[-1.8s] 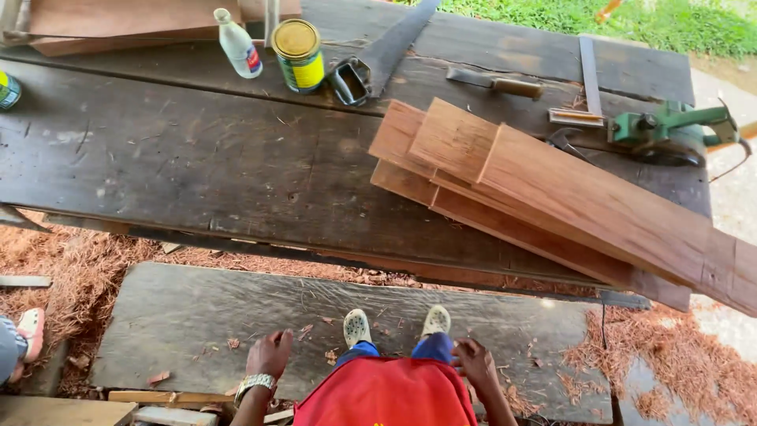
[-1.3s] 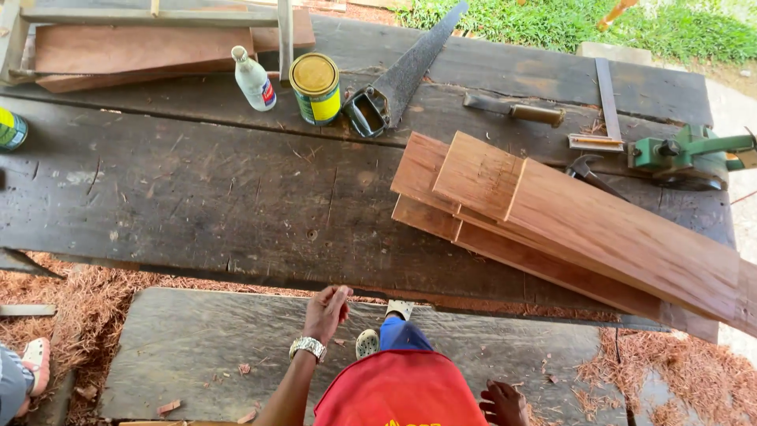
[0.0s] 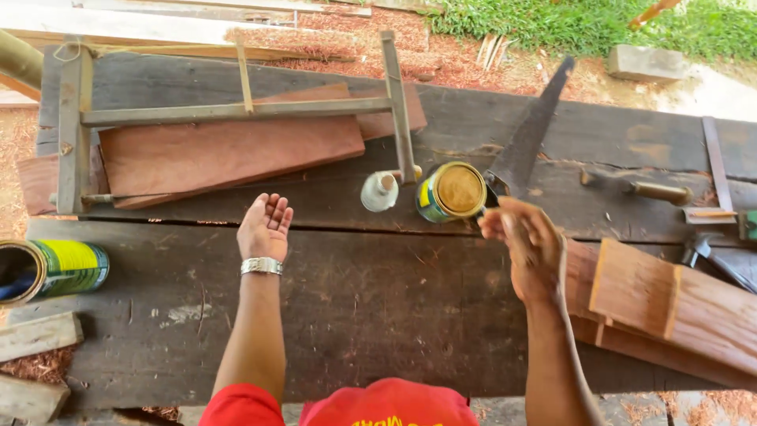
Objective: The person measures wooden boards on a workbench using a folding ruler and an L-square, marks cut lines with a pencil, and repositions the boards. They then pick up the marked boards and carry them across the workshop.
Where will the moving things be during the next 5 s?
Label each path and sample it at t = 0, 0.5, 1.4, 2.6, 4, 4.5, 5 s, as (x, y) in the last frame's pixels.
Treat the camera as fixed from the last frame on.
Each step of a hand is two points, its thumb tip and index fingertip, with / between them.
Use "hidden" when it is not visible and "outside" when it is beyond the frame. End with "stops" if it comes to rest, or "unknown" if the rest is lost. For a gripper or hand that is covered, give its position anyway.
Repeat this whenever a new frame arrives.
wooden bow saw: (242, 111) (228, 106) (250, 60) (727, 393) outside hidden hidden
reddish wooden board: (698, 310) (698, 310) (698, 310) (698, 310) (698, 310) (698, 310) (708, 346)
left hand: (257, 199)/(264, 194) (251, 184)/(251, 181) (242, 182)/(245, 179) (564, 341)/(571, 337) outside (616, 346)/(616, 347) (592, 279)/(573, 263)
right hand: (507, 216)/(501, 202) (394, 143)/(410, 137) (459, 180)/(460, 177) outside outside unknown

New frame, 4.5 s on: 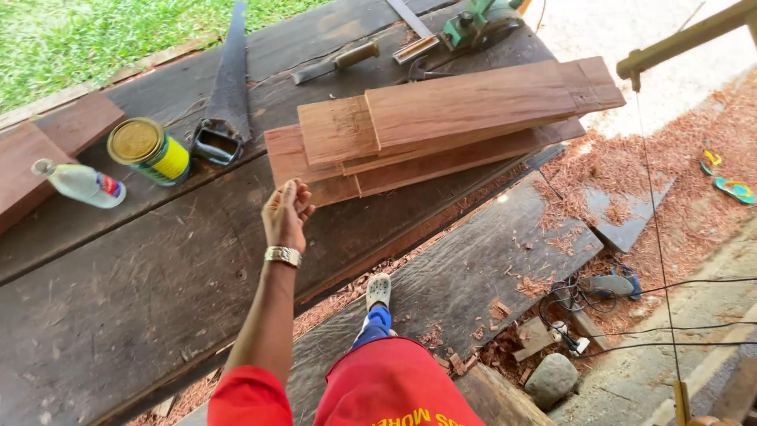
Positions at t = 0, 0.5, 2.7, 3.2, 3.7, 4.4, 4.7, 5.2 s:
wooden bow saw: hidden hidden outside outside outside outside (750, 157) (716, 144)
reddish wooden board: (461, 106) (433, 136) hidden (572, 245) (599, 253) (587, 212) (597, 211) (563, 217)
left hand: (290, 183)/(298, 184) (297, 149)/(287, 148) unknown

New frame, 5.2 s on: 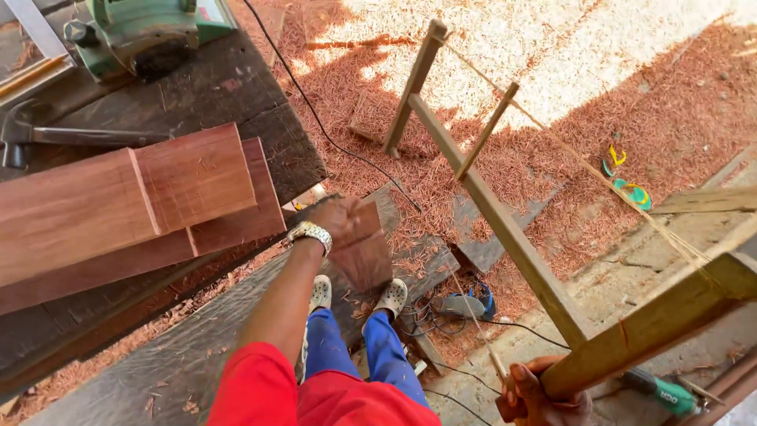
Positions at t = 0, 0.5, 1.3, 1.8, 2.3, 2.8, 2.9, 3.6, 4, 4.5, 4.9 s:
wooden bow saw: (485, 201) (477, 190) (465, 174) (453, 192) (451, 206) (458, 200) (461, 199) (483, 197) (512, 217) (539, 236) (521, 218)
reddish wooden board: (361, 246) (362, 224) (351, 262) (344, 259) (347, 241) (355, 238) (358, 236) (370, 211) (373, 205) (377, 203) (370, 204)
left hand: (357, 219)/(358, 200) (373, 205)/(355, 164) (337, 271)/(339, 256) (309, 273)/(303, 271) (310, 246)/(314, 261) (315, 226)/(318, 245) (313, 222)/(311, 231) (338, 201)/(335, 206) (342, 205)/(339, 198) (340, 203)/(331, 196) (336, 204)/(327, 202)

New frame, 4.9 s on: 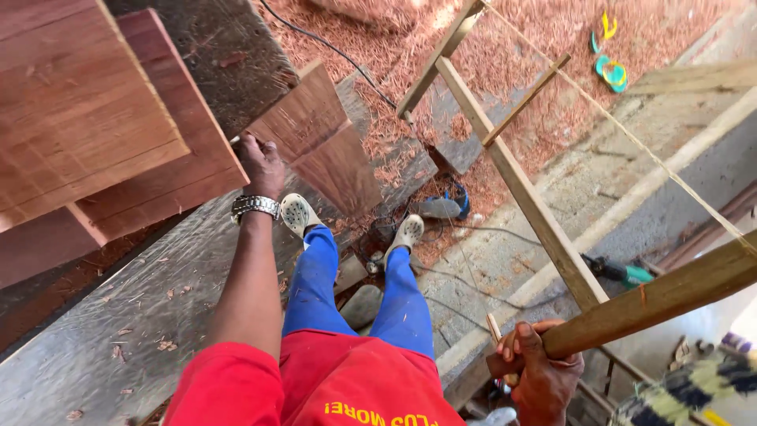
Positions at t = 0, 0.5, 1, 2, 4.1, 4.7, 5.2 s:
wooden bow saw: (511, 172) (481, 80) (453, 64) (439, 64) hidden (508, 133) (474, 203)
left hand: (270, 142)/(257, 140) (262, 133)/(256, 135) (271, 55)/(266, 62) (282, 71)/(273, 72) (280, 64)/(266, 77) (283, 66)/(262, 75) outside
right hand: (523, 328)/(531, 331) (528, 278)/(531, 281) (525, 248)/(523, 248) (512, 234)/(513, 239) unknown

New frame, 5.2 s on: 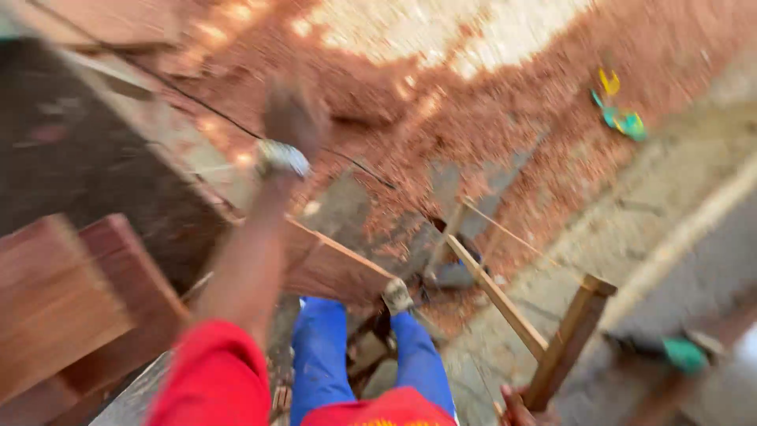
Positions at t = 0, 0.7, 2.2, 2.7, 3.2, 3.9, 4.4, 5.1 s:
wooden bow saw: (491, 290) (514, 334) (519, 351) (525, 353) (519, 338) (428, 203) (457, 216) (565, 254)
reddish wooden board: (319, 263) (319, 263) (319, 263) (319, 263) (319, 263) (296, 253) (317, 242) (319, 239)
black power cord: (242, 128) (313, 148) hidden hidden (340, 159) (281, 148) stops
left hand: (338, 135)/(325, 120) (324, 150)/(311, 141) unknown
right hand: (503, 399)/(512, 413) outside outside outside outside (462, 347)/(471, 350) (492, 395)/(503, 400) outside

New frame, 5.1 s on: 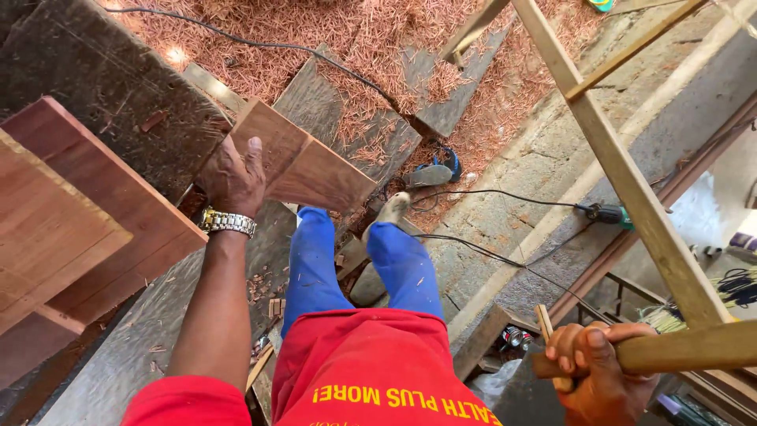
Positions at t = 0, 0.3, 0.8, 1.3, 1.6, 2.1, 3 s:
wooden bow saw: (597, 133) (568, 123) (536, 123) (528, 118) (530, 123) (528, 138) (541, 149)
left hand: (255, 137)/(226, 124) (257, 137)/(222, 119) (260, 140)/(223, 119) (263, 137)/(229, 117) (263, 136)/(231, 116) (267, 140)/(231, 106) (266, 150)/(229, 109)
right hand: (596, 335)/(605, 343) (577, 320)/(582, 329) (544, 306)/(555, 311) (541, 304)/(549, 307) (536, 301)/(545, 306) (534, 304)/(543, 309) (533, 308)/(541, 313)

